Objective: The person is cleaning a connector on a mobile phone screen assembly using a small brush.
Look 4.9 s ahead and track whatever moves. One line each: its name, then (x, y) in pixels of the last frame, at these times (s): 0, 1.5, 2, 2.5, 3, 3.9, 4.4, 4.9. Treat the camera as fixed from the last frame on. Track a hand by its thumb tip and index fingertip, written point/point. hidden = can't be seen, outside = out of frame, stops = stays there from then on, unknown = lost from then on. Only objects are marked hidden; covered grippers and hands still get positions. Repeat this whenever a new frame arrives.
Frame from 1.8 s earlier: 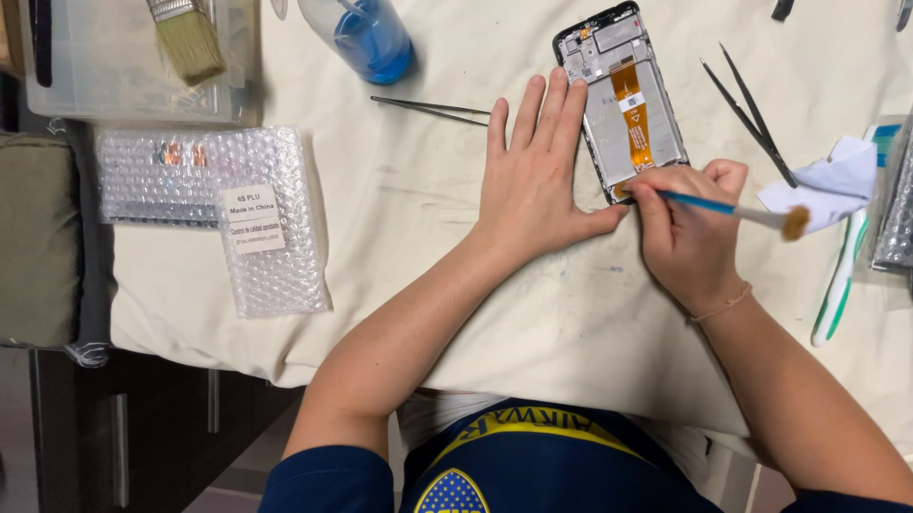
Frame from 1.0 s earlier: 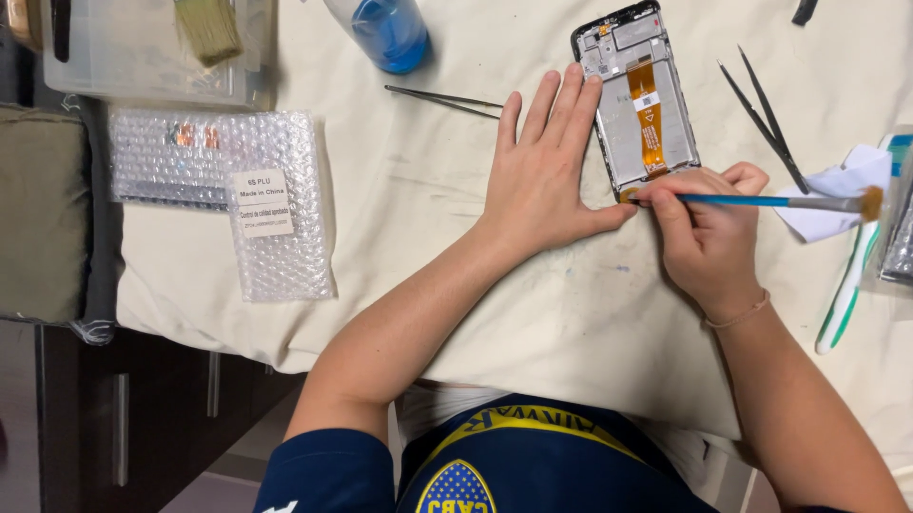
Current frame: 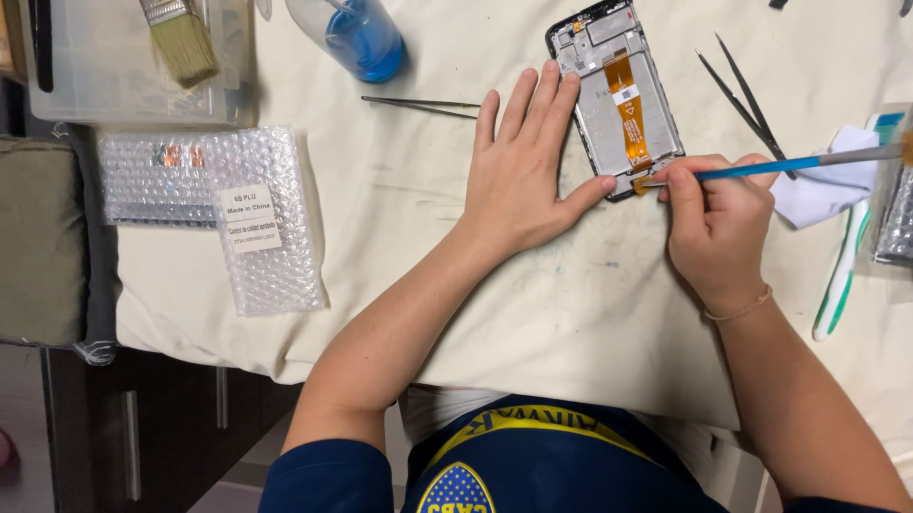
blue double-ended small brush: (773, 167) (806, 152) (731, 111) (718, 62) (736, 42) (733, 71) (744, 73) (712, 97)
left hand: (616, 179)/(572, 76) (600, 182)/(580, 70) (585, 183)/(585, 72) stops
right hand: (684, 165)/(658, 185) (749, 143)/(707, 168) (652, 108)/(636, 138) (642, 59)/(626, 89) (657, 71)/(637, 99) (661, 49)/(636, 67) (663, 53)/(636, 69) (646, 136)/(651, 177)

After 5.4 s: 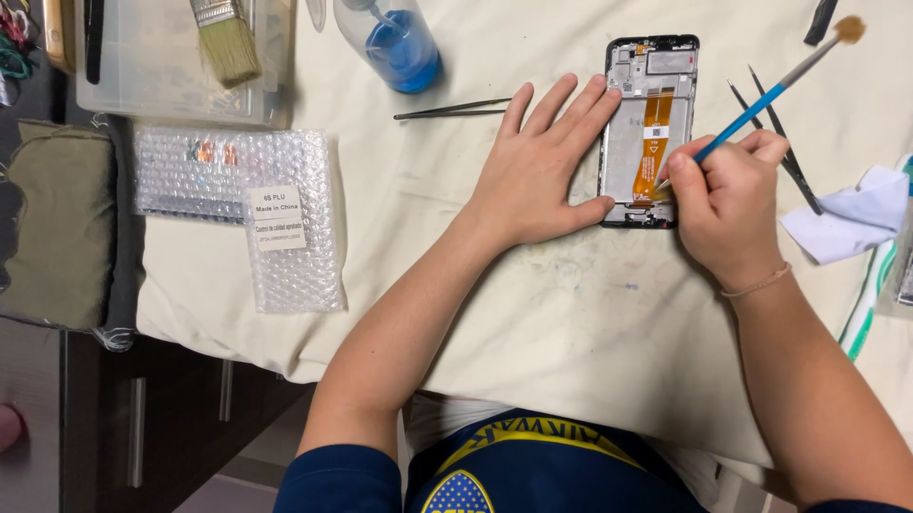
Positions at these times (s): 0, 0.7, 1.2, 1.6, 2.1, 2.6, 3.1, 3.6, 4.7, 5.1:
blue double-ended small brush: (750, 113) (736, 144) (762, 147) (734, 174) (778, 157) (779, 109) (773, 119) (799, 118) (731, 173) (711, 178)
left hand: (610, 204)/(615, 94) (601, 197)/(636, 129) (597, 198)/(620, 104) (600, 198)/(645, 132) (601, 194)/(642, 139) (601, 198)/(643, 140) (605, 199)/(643, 143) (606, 199)/(643, 151) (609, 196)/(634, 126) (616, 195)/(643, 146)
right hand: (685, 155)/(672, 188) (724, 93)/(704, 75) (719, 101)/(687, 113) (695, 128)/(663, 130) (724, 100)/(696, 90) (698, 100)/(668, 134) (699, 100)/(666, 128) (720, 103)/(681, 134) (697, 117)/(685, 124) (682, 117)/(673, 109)

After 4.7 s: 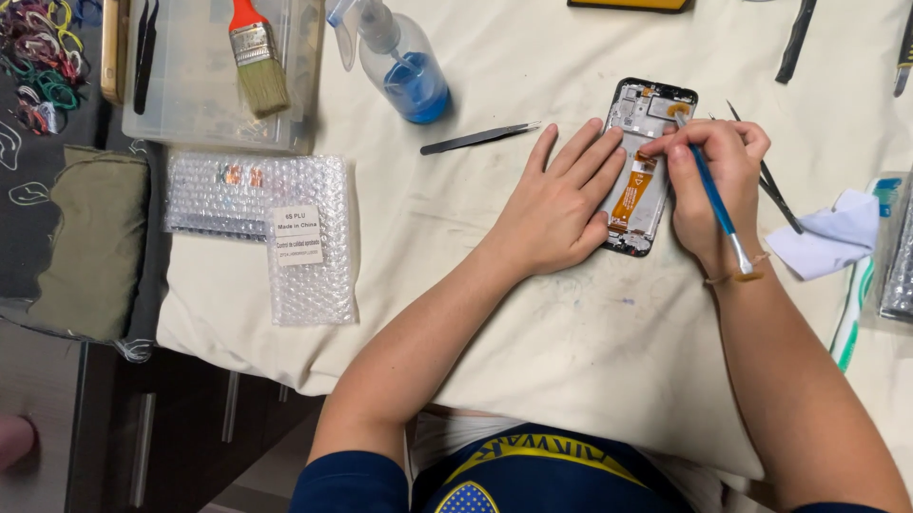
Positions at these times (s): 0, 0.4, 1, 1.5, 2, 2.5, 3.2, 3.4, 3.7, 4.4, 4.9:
blue double-ended small brush: (713, 192) (695, 197) (748, 151) (797, 129) outside outside (689, 126) (675, 119) (633, 140) (669, 128) (700, 97)
phone screen assembly with orange flex cable: (643, 167) (642, 166) (643, 167) (643, 161) (643, 180) (644, 190) (655, 160) (655, 150) (657, 145) (667, 148) (670, 152)
left hand: (604, 214)/(625, 152) (610, 214)/(633, 169) (618, 215)/(631, 172) (615, 214)/(599, 140) (647, 253)/(602, 150) (600, 261)/(551, 185) (619, 236)/(563, 178) (616, 221)/(568, 164) (605, 198)/(562, 167) (614, 217)/(573, 145) (618, 217)/(577, 142)
right hand: (680, 143)/(670, 149) (667, 143)/(658, 136) (670, 142)/(646, 166) (717, 111)/(681, 132) outside outside (626, 140)/(616, 159) (610, 137)/(608, 148) (581, 166)/(585, 178) (608, 135)/(601, 143) (622, 123)/(612, 136)

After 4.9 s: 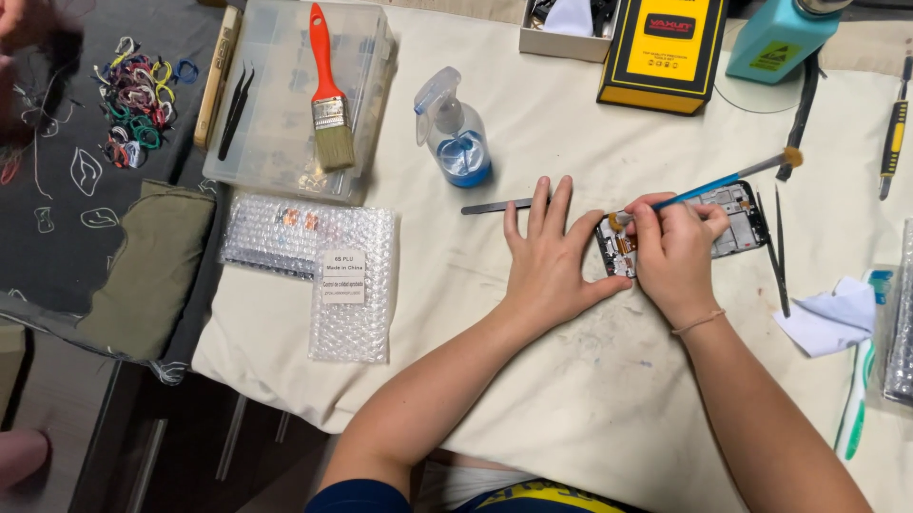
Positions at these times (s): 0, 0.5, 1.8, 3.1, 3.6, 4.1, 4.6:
blue double-ended small brush: (706, 188) (754, 172) (821, 174) (837, 231) (779, 267) (713, 285) (670, 247)
left hand: (633, 286)/(597, 217) (627, 294)/(597, 231) (636, 293)/(595, 239) (641, 294)/(595, 241) (640, 294)/(595, 236) (624, 296)/(598, 230) (617, 291)/(585, 234)
right hand: (637, 204)/(628, 214) (691, 194)/(673, 209) (781, 192)/(759, 197) (794, 235)/(767, 236) (707, 259)/(683, 267) (657, 277)/(643, 288) (617, 232)/(599, 234)

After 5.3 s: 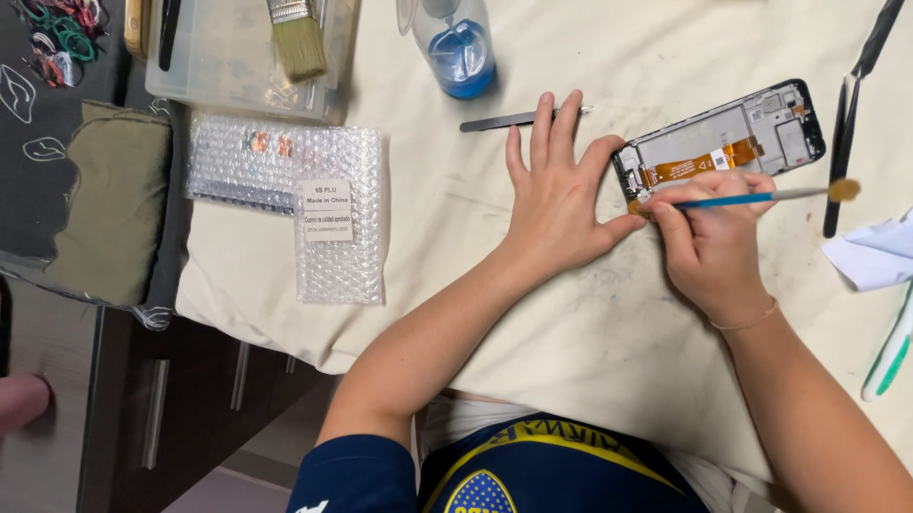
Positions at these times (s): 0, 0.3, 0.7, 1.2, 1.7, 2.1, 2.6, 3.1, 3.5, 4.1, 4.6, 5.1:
blue double-ended small brush: (742, 200) (748, 204) (740, 210) (792, 214) outside outside (685, 99) outside outside outside outside outside
phone screen assembly with orange flex cable: (718, 148) (718, 148) (718, 153) (721, 148) (723, 150) (719, 144) (726, 139) (704, 143) (702, 139) (694, 144) (697, 145) (714, 143)
left hand: (645, 223)/(618, 147) (648, 226)/(615, 148) (645, 223)/(625, 142) (641, 224)/(625, 147) (643, 224)/(625, 153) (646, 221)/(626, 145) (640, 216)/(630, 131) (643, 208)/(629, 126) (640, 206)/(627, 125) (637, 206)/(624, 126) (636, 210)/(622, 127) (639, 214)/(617, 134)
right hand: (660, 199)/(649, 209) (668, 205)/(655, 216) (665, 209)/(656, 221) (714, 194)/(710, 204) (870, 149)/(818, 168) (830, 59)/(785, 92) (657, 134)/(658, 141) outside outside outside outside outside

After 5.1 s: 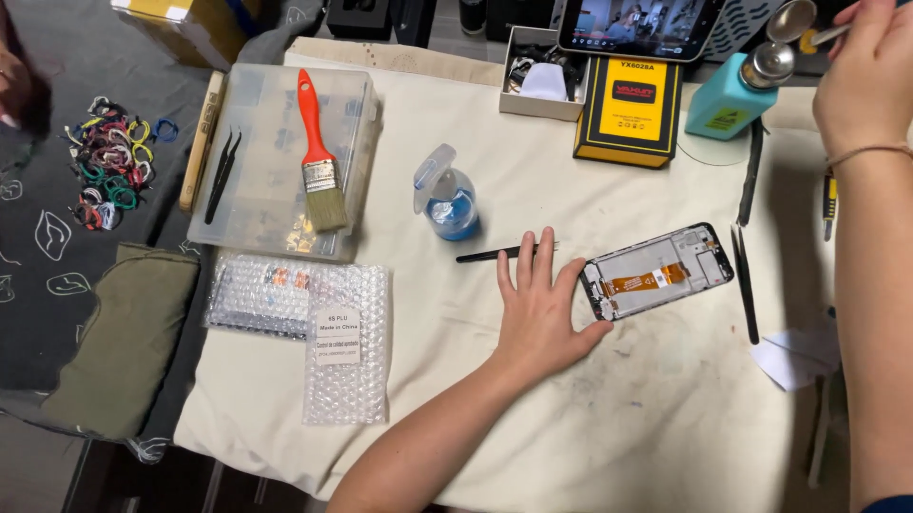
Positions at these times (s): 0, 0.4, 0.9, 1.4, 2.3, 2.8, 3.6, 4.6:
blue double-ended small brush: (849, 27) (806, 39) (798, 40) (798, 43) (813, 38) (796, 229) (763, 207) (723, 266)
left hand: (609, 327)/(582, 265) (611, 327)/(582, 265) (613, 326)/(584, 264) (614, 330)/(584, 263) (612, 328)/(593, 266) (627, 332)/(596, 287) (633, 331)/(595, 277) (629, 333)/(594, 277)
right hand: outside/(843, 29) (827, 4)/(795, 44) (823, 3)/(810, 39) (789, 22)/(791, 23) (858, 13)/(835, 46) (743, 217)/(721, 220) (725, 205)/(702, 220) (668, 250)/(646, 256)

